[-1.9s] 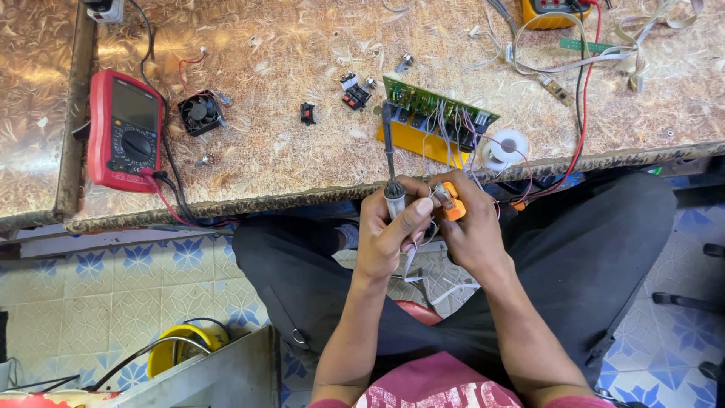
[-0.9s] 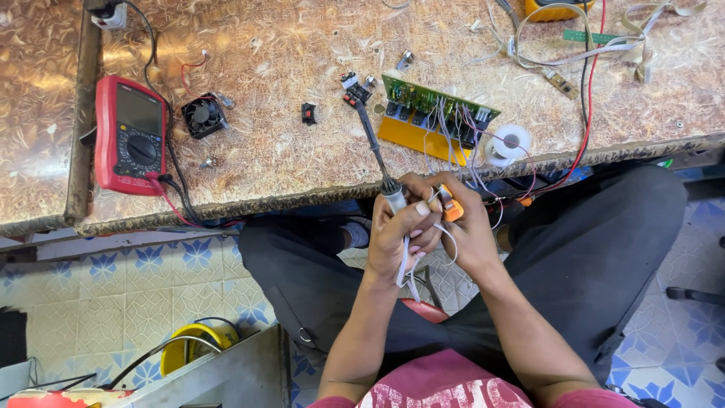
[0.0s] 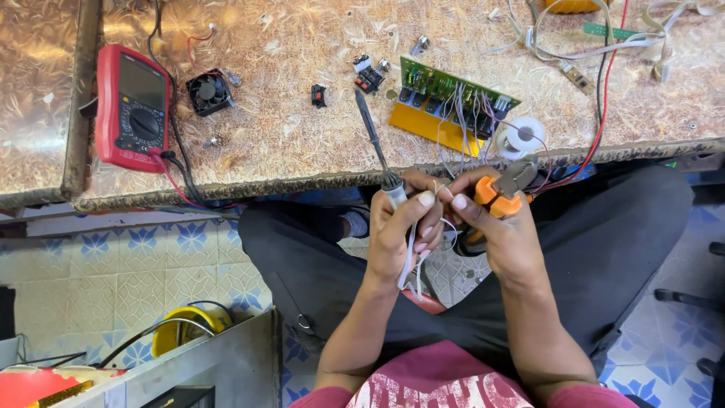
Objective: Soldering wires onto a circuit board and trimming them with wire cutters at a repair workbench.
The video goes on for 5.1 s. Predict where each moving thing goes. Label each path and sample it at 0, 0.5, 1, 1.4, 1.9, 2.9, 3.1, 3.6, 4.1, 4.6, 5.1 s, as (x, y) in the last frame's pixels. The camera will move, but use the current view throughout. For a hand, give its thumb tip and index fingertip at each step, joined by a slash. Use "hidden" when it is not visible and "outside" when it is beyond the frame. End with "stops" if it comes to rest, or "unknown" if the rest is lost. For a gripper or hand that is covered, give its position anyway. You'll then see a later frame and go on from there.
soldering iron: (392, 185) (418, 191) (414, 196) (400, 201) (408, 209) (398, 193) (396, 194) (403, 196) (411, 192) (381, 196) (398, 187)
orange-handled wire cutters: (498, 198) (518, 208) (505, 226) (476, 198) (473, 204) (469, 201) (468, 202) (462, 203) (463, 204) (513, 187) (598, 126)
thin white wire: (438, 202) (461, 195) (463, 197) (448, 214) (451, 224) (442, 213) (440, 215) (443, 225) (462, 225) (446, 222) (450, 201)
left hand: (430, 197)/(448, 197) (454, 198)/(463, 203) (452, 196)/(460, 197) (441, 205)/(447, 213) (451, 215)/(452, 221) (432, 216)/(445, 213) (427, 221)/(443, 217) (434, 222)/(447, 223) (449, 208)/(457, 217) (423, 212)/(428, 218) (435, 190)/(448, 196)
right hand: (454, 199)/(453, 189) (468, 202)/(466, 188) (461, 203)/(466, 202) (445, 189)/(453, 178) (454, 188)/(448, 183) (449, 203)/(453, 196) (441, 204)/(456, 196) (439, 199)/(452, 199) (428, 199)/(439, 205) (487, 180)/(486, 204) (561, 156)/(610, 105)

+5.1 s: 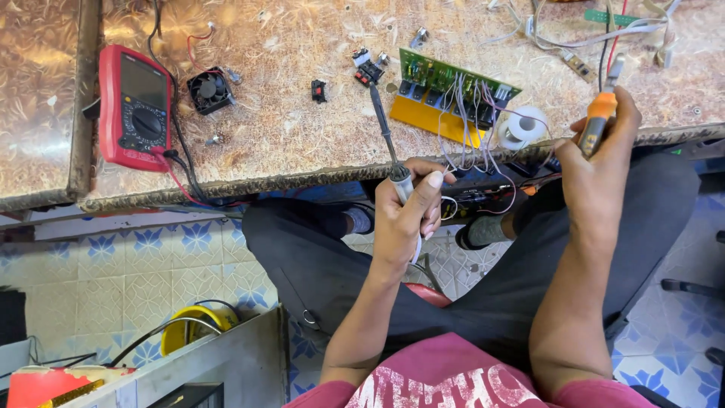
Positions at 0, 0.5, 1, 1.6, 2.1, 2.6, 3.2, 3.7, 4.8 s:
soldering iron: (400, 176) (421, 182) (428, 187) (423, 189) (420, 179) (438, 185) (451, 193) (423, 193) (442, 194)
orange-handled wire cutters: (600, 110) (563, 104) stops
thin white wire: (452, 188) (471, 175) (478, 182) (471, 182) (467, 173) (479, 174) (490, 182) (475, 185) (484, 183)
left hand: (437, 177)/(450, 184) (460, 183)/(466, 185) (466, 188)/(471, 193) (464, 188)/(465, 185) (459, 177)/(460, 176) (476, 178)/(476, 174) (484, 186)/(490, 188) (466, 191)/(466, 195) (478, 181)/(483, 181)
right hand: (563, 142)/(613, 88) (553, 125)/(579, 92) (547, 113)/(563, 94) (502, 170)/(505, 158) (473, 174)/(471, 169) (483, 170)/(482, 173) (498, 177)/(496, 180) (571, 168)/(555, 168) (493, 178)/(488, 180)

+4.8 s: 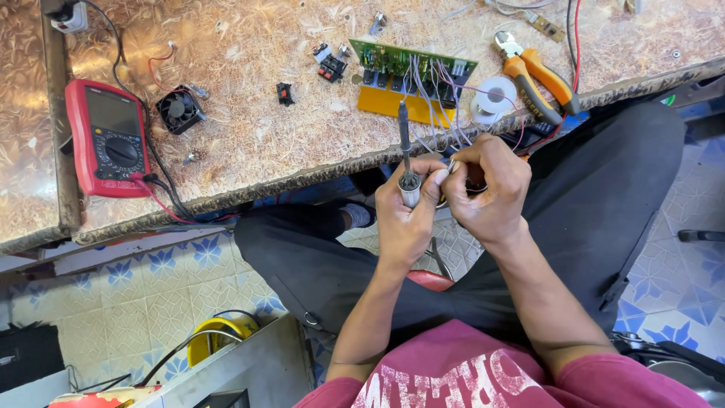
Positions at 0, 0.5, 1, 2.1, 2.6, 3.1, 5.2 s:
soldering iron: (409, 184) (395, 201) (381, 177) (453, 176) (498, 170) (519, 184) (605, 78)
thin white wire: (451, 167) (443, 183) (430, 168) hidden hidden (481, 161) (475, 168)
left hand: (442, 166)/(448, 166) (434, 188)/(437, 191) (421, 171)/(428, 171) (470, 203)/(443, 146) unknown
right hand: (462, 159)/(456, 162) (599, 92)/(592, 96) (465, 168)/(473, 180) (456, 230)/(445, 215) (488, 200)/(493, 167) (512, 200)/(508, 194) (554, 101)/(593, 73)

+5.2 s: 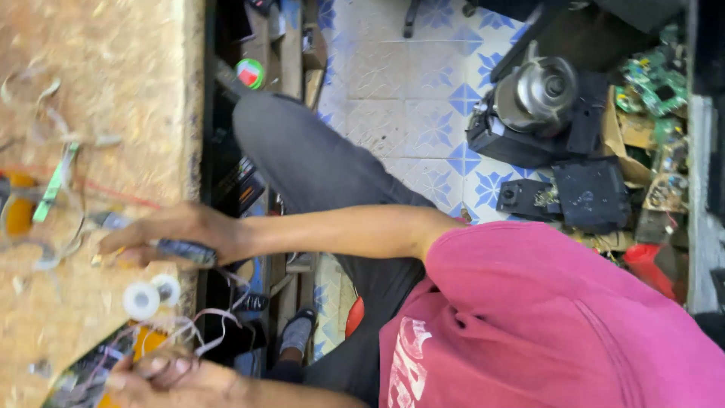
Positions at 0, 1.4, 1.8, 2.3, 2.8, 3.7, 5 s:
soldering iron: (122, 226) (139, 305) (157, 309) (153, 240) (172, 230) (185, 269) (188, 269)
thin white wire: (195, 329) (142, 344) (141, 345) (170, 319) stops
left hand: (110, 387)/(124, 362) (148, 349)/(148, 338) (148, 349)/(153, 340) (165, 328)/(177, 319) (171, 328)/(174, 324) (171, 324)/(177, 320) (167, 328)/(174, 325)
right hand: (135, 266)/(104, 246) (146, 343)/(139, 342) (154, 349)/(152, 345) (172, 254)/(159, 238) (181, 235)/(194, 208) (180, 260)/(195, 246) (194, 262)/(198, 252)

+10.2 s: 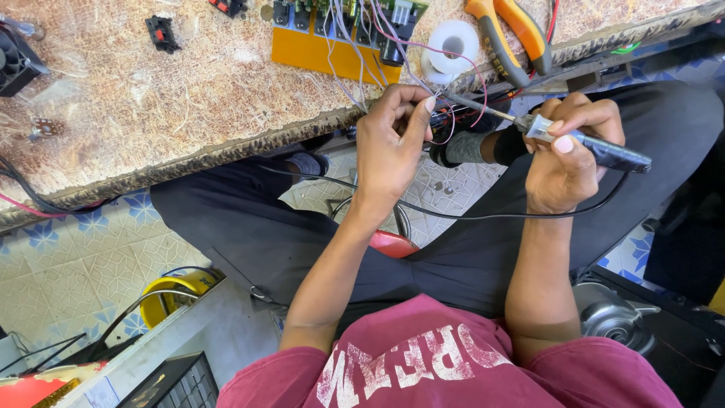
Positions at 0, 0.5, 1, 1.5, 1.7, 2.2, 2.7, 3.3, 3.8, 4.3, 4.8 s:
soldering iron: (530, 125) (533, 125) (533, 125) (634, 123) (721, 128) outside (598, 144) (581, 162) (599, 201) (469, 151) (417, 132)
orange-handled wire cutters: (501, 20) (501, 20) (501, 20) (501, 20) (501, 20) (501, 20) (501, 20) (501, 20) (501, 20) (501, 20) (547, 7)
thin white wire: (437, 96) (437, 97) (441, 96) (444, 122) (427, 137) (452, 154) (466, 243) (466, 260) (487, 320) (482, 274) (472, 260)
left hand: (431, 103)/(431, 105) (431, 103)/(431, 104) (433, 104)/(433, 102) (430, 120)/(425, 125) (417, 123)/(408, 122) (436, 152)/(425, 139) (458, 250)/(442, 235) (462, 275)/(441, 250) (509, 309)/(473, 277) (474, 293)/(453, 270) (463, 274)/(450, 261)
right hand: (562, 137)/(557, 131) (563, 137)/(558, 131) (562, 138)/(559, 133) (655, 149)/(643, 137) (711, 156)/(704, 142) (700, 131)/(712, 134) (549, 218)/(563, 169) (601, 246)/(567, 202) (606, 277)/(561, 234) (631, 74)/(647, 60) (544, 43)/outside

